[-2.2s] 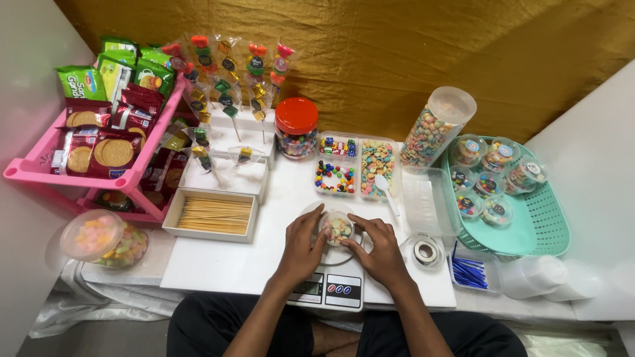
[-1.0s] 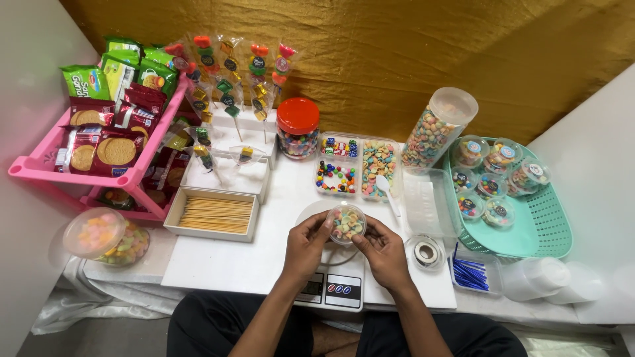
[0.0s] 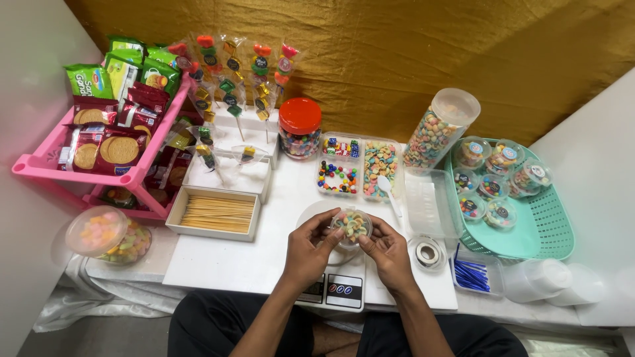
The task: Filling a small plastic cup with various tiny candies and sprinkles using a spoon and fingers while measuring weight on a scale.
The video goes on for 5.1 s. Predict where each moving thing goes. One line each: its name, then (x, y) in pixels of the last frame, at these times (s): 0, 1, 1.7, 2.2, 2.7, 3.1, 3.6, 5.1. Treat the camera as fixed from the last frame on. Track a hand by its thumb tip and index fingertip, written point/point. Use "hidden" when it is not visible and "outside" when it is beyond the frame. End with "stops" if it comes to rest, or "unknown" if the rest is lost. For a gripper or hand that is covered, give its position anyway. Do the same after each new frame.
small clear lidded cup of cereal candy: (350, 227) (350, 237) (356, 245) (353, 245) (344, 248) (344, 247) (341, 241) (352, 255)
left hand: (345, 233)/(340, 210) (340, 228)/(344, 221) (351, 239)/(350, 232) (344, 231)/(347, 233) (338, 225)/(338, 244) (338, 225)/(336, 242) (330, 220)/(330, 240) (349, 236)/(343, 244)
right hand: (357, 236)/(357, 213) (362, 236)/(356, 224) (368, 233)/(356, 235) (364, 233)/(352, 234) (357, 236)/(343, 243) (354, 238)/(340, 242) (338, 259)/(335, 237) (363, 239)/(343, 246)

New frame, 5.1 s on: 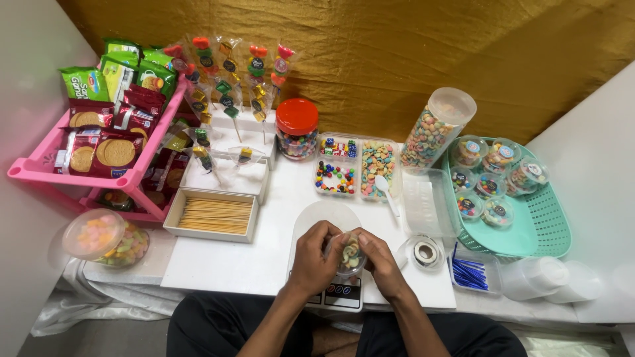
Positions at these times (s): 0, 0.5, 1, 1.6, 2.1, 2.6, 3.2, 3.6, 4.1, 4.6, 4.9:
small clear lidded cup of cereal candy: (349, 254) (345, 248) (344, 243) (344, 245) (345, 248) (342, 244) (340, 241) (344, 243) (345, 246) (336, 235) (336, 229)
left hand: (346, 235)/(341, 243) (339, 226)/(339, 242) (337, 221)/(338, 238) (339, 223)/(336, 238) (342, 227)/(338, 240) (335, 221)/(334, 239) (331, 218)/(332, 238) (337, 221)/(337, 237) (342, 227)/(338, 239) (318, 213)/(331, 227) (346, 257)/(327, 212)
right hand: (360, 238)/(340, 246) (361, 237)/(340, 242) (345, 252)/(336, 239) (354, 243)/(336, 235) (362, 238)/(338, 241) (355, 242)/(335, 235) (341, 256)/(335, 236) (356, 246)/(335, 236) (362, 240)/(341, 240) (350, 240)/(332, 237) (354, 232)/(345, 222)

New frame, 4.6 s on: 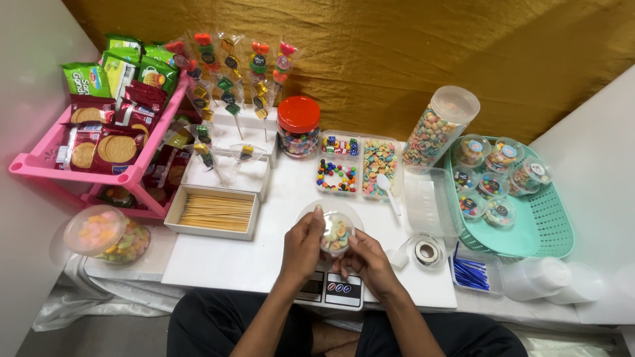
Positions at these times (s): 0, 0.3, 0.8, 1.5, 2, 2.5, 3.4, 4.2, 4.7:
left hand: (319, 212)/(332, 226) (346, 256)/(328, 211) (328, 252)/(315, 218) (344, 261)/(313, 208) (326, 236)/(305, 212) (394, 259)/(393, 258) (401, 268)/(405, 251) (408, 259)/(405, 249) (407, 259)/(409, 248)
right hand: (350, 239)/(332, 236) (354, 231)/(345, 221) (355, 236)/(356, 211) (395, 278)/(397, 250) (408, 275)/(408, 254) (420, 293)/(400, 266) (437, 254)/(435, 240) (430, 253)/(433, 241) (418, 261)/(421, 247)

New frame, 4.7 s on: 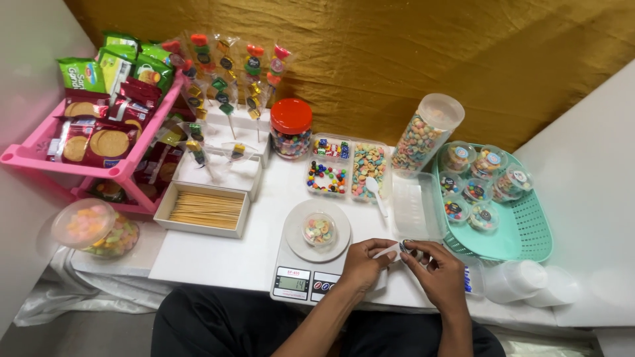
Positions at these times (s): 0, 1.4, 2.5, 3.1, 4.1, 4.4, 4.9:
round black sticker: (404, 247) (407, 246) (401, 242) (379, 243) (376, 244) (374, 241) (367, 252)
left hand: (392, 258)/(395, 247) (396, 262)/(400, 252) (389, 248)/(390, 252) (373, 244)/(377, 246) (370, 251)/(368, 239) (368, 245)/(369, 243) (364, 252)/(367, 247)
right hand: (403, 259)/(406, 247) (413, 254)/(412, 250) (407, 245)/(408, 238) (382, 252)/(384, 242) (382, 249)/(381, 246) (377, 250)/(376, 246) (373, 255)/(371, 252)

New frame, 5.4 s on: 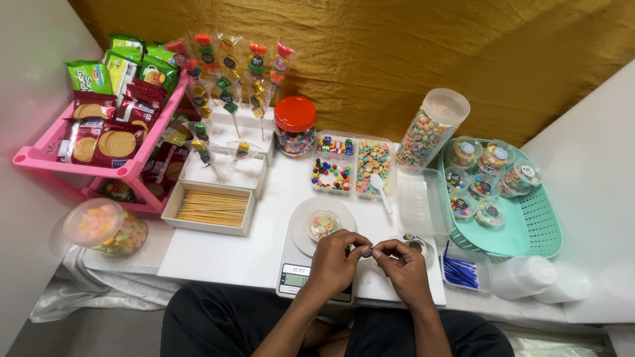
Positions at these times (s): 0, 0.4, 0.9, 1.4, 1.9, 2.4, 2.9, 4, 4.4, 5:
small clear lidded cup of cereal candy: (323, 225) (323, 228) (328, 228) (336, 237) (336, 241) stops
round black sticker: (367, 252) (366, 249) (367, 246) (348, 243) (339, 242) stops
left hand: (365, 252)/(367, 249) (336, 229)/(332, 222) (344, 248)/(321, 212) (354, 259)/(332, 218) (350, 258)/(332, 223) (351, 262)/(332, 224) stops
right hand: (375, 256)/(374, 252) (374, 254)/(373, 251) (375, 251)/(373, 248) (355, 250)/(354, 247) (345, 247)/(345, 246) (344, 247)/(343, 246) (343, 247)/(344, 247) (339, 247)/(343, 245) (340, 247)/(349, 239) (342, 247)/(348, 238)

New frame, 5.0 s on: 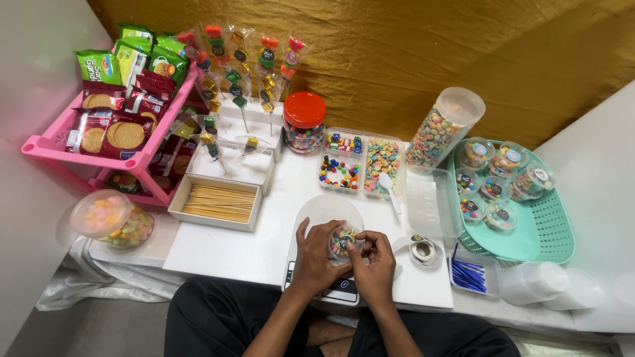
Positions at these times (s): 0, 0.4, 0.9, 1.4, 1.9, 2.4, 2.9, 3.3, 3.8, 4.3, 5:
small clear lidded cup of cereal candy: (343, 242) (343, 241) (345, 242) (361, 232) (488, 214) (546, 206) (532, 211) stops
round black sticker: (345, 242) (344, 241) (344, 240) (361, 231) (490, 211) (553, 205) (533, 212) stops
left hand: (356, 264)/(343, 224) (359, 263)/(341, 222) (358, 260)/(337, 222) (352, 258)/(339, 217) (355, 256)/(341, 225) (354, 256)/(342, 225) (355, 256)/(342, 226) (355, 257)/(343, 227) (356, 256)/(344, 228) (356, 256)/(346, 235) (350, 244)/(332, 211)
right hand: (348, 246)/(355, 238) (353, 246)/(356, 236) (333, 258)/(347, 234) (349, 249)/(364, 227) (473, 229)/(510, 219) (539, 209)/(563, 215) (522, 222)/(539, 216) (526, 221)/(536, 216) (521, 185)/(528, 179) (607, 351)/(600, 346) (463, 188)/(425, 151)

